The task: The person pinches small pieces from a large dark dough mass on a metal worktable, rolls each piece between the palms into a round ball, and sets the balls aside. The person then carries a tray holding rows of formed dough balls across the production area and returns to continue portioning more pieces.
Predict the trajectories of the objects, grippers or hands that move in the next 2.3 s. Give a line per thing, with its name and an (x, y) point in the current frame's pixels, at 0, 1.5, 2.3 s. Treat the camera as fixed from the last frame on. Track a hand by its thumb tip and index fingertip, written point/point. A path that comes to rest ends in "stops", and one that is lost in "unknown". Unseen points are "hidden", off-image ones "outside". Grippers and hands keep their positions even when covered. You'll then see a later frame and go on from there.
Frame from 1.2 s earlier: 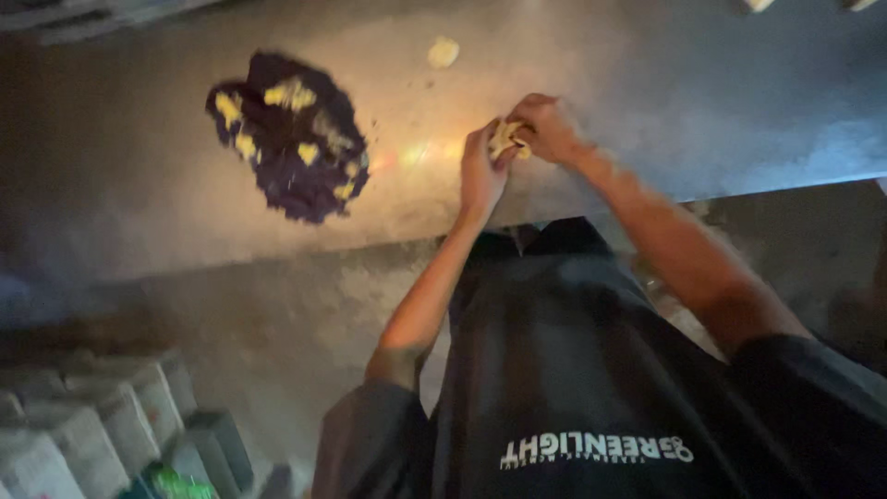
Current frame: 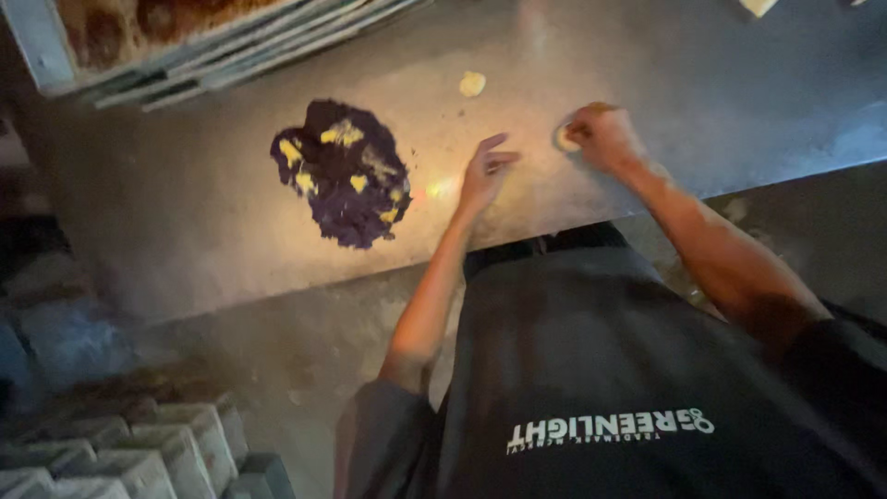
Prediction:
small pale round dough piece: (471, 85) (585, 117) (492, 139)
left hand: (519, 150)/(524, 122) (543, 162)/(529, 113) (468, 137)/(474, 98)
right hand: (557, 133)/(562, 129) (576, 119)/(574, 112) (495, 150)/(490, 126)

